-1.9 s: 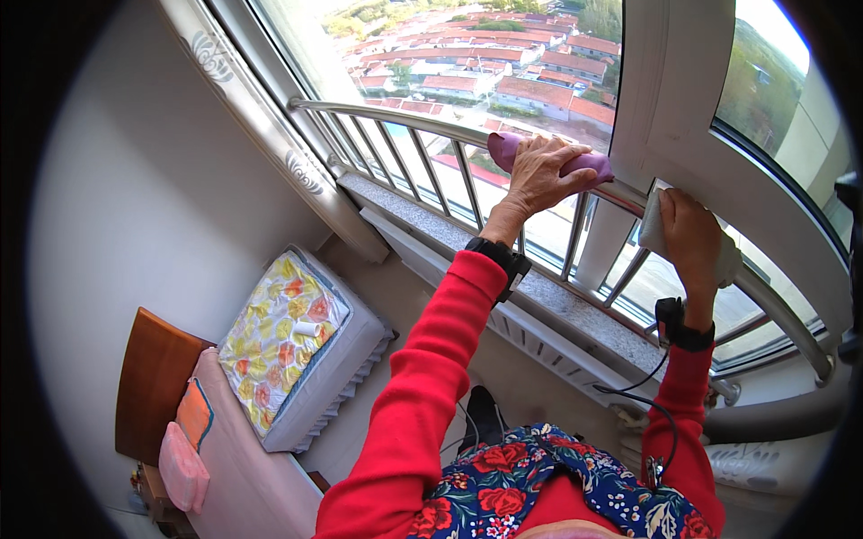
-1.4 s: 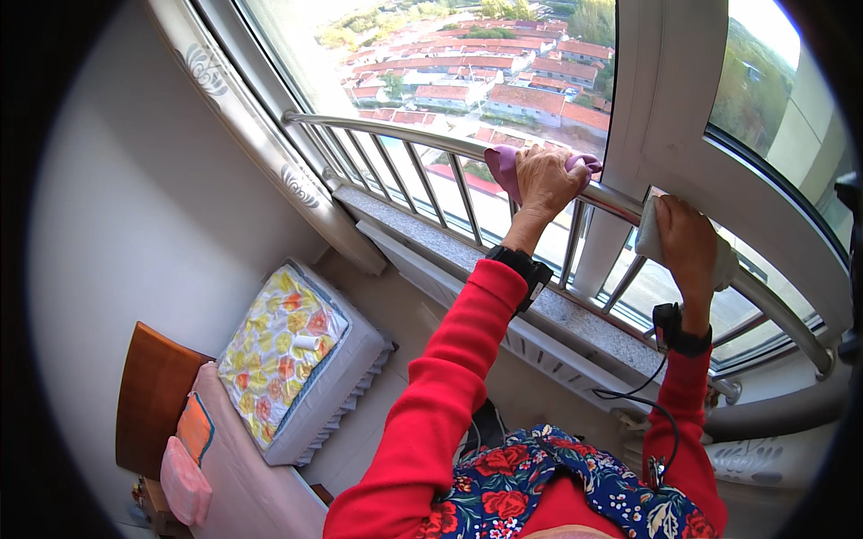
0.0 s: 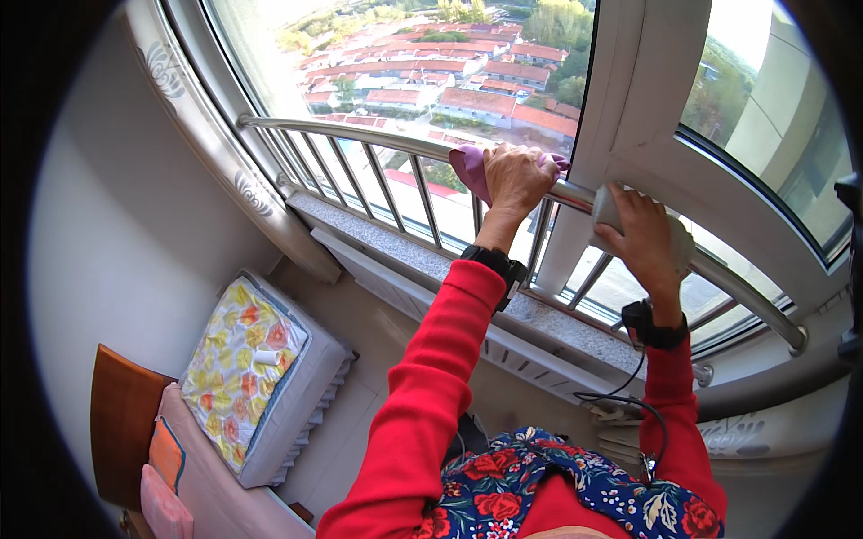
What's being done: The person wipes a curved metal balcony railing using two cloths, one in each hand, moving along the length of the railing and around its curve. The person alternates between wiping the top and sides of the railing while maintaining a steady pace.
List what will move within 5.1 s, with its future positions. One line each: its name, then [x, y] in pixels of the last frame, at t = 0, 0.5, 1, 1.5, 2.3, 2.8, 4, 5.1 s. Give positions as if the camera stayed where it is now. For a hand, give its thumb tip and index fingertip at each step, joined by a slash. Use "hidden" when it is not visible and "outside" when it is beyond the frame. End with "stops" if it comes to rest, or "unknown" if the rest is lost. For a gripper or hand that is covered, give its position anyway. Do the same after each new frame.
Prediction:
pale gray-green cloth: [642, 229] [611, 215] [737, 292] [784, 328] [660, 241] [735, 288] [738, 288] [602, 204]
left hand: [549, 158]/[538, 160] [540, 158]/[526, 165] [526, 150]/[510, 157] [525, 150]/[510, 156] [528, 150]/[512, 157] [522, 146]/[506, 159] [540, 156]/[526, 160] [546, 155]/[536, 159]
right hand: [600, 226]/[613, 183] [558, 215]/[573, 176] [703, 280]/[727, 254] [777, 306]/[784, 300] [607, 236]/[632, 197] [693, 282]/[721, 251] [705, 292]/[725, 247] [551, 202]/[562, 165]

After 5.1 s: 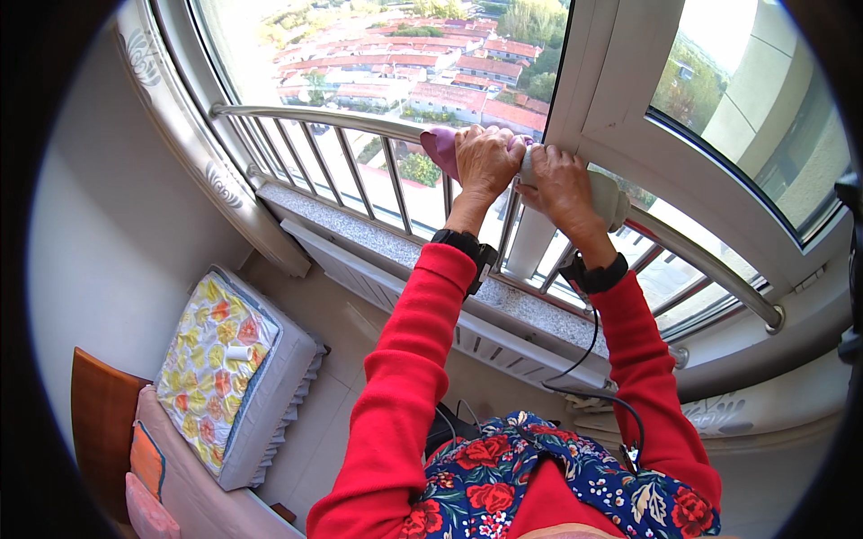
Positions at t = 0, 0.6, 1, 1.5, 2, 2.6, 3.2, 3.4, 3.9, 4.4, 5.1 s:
purple cloth: [468, 148] [468, 148] [473, 151] [472, 144] [469, 145] [412, 138] [359, 125] [361, 124] [409, 136] [468, 150] [470, 149]
left hand: [519, 139]/[508, 143] [521, 141]/[508, 141] [522, 142]/[515, 143] [523, 149]/[514, 146] [522, 147]/[517, 145] [434, 128]/[430, 125] [375, 113]/[373, 112] [385, 111]/[380, 108] [461, 121]/[443, 133] [533, 147]/[523, 146] [522, 143]/[514, 149]
right hand: [523, 186]/[534, 148] [519, 188]/[537, 152] [525, 180]/[542, 150] [529, 169]/[544, 135] [531, 172]/[548, 147] [519, 190]/[542, 155] [515, 192]/[540, 156] [514, 192]/[539, 157] [517, 189]/[540, 153] [517, 184]/[540, 159] [521, 181]/[539, 159]

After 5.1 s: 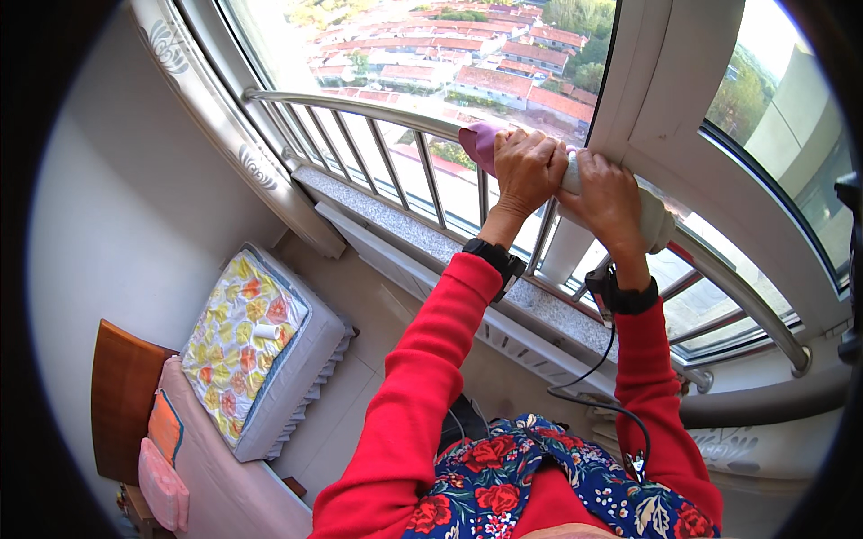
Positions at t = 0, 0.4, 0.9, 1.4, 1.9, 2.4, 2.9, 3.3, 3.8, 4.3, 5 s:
purple cloth: [506, 148] [507, 149] [507, 147] [506, 148] [516, 153] [520, 155] [518, 147] [515, 153] [515, 151] [501, 144] [464, 136]
pale gray-green cloth: [618, 202] [616, 203] [617, 201] [615, 199] [621, 205] [655, 221] stops
left hand: [562, 145]/[554, 151] [562, 145]/[553, 152] [560, 144]/[554, 148] [561, 144]/[555, 147] [570, 157]/[562, 141] [559, 188]/[565, 143] [546, 165]/[553, 143] [539, 161]/[552, 143] [534, 166]/[550, 140] [514, 161]/[535, 135] [478, 150]/[495, 119]
right hand: [560, 186]/[579, 163] [560, 184]/[579, 161] [559, 185]/[579, 160] [559, 196]/[577, 153] [577, 196]/[590, 150] [610, 210]/[629, 173] [608, 206]/[625, 174] stops

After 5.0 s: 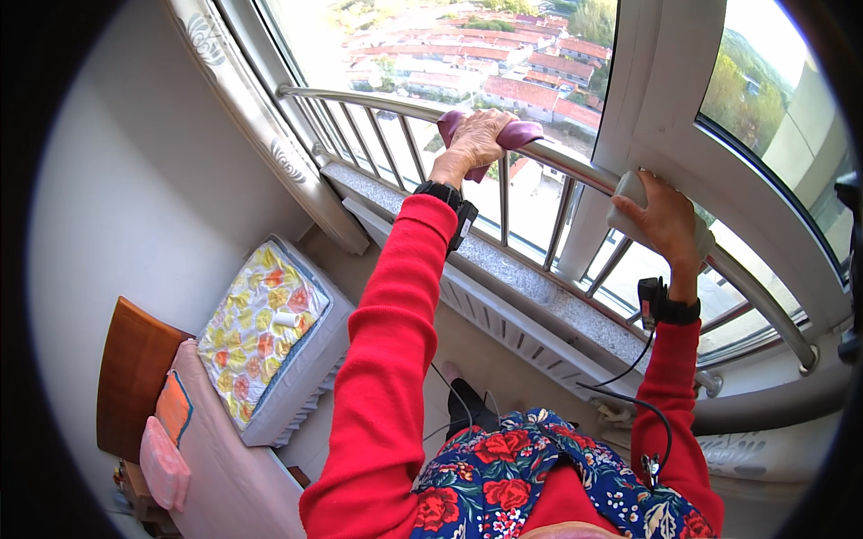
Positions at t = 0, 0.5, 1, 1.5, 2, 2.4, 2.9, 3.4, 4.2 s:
purple cloth: [487, 135] [485, 134] [487, 133] [487, 133] [489, 133] [487, 133] [485, 133] [484, 133] [381, 103]
pale gray-green cloth: [658, 217] [660, 216] [660, 217] [662, 219] [663, 219] [664, 219] [627, 202] [579, 177] [523, 150]
left hand: [500, 148]/[515, 119] [499, 144]/[513, 122] [500, 145]/[511, 119] [500, 146]/[509, 121] [506, 148]/[511, 117] [498, 147]/[511, 118] [495, 145]/[507, 121] [501, 154]/[517, 122] [389, 107]/[396, 92]
right hand: [612, 201]/[638, 172] [612, 199]/[637, 169] [617, 211]/[639, 168] [625, 218]/[638, 167] [626, 215]/[639, 167] [624, 217]/[638, 168] [581, 197]/[595, 152] [533, 178]/[544, 137] [488, 153]/[488, 114]

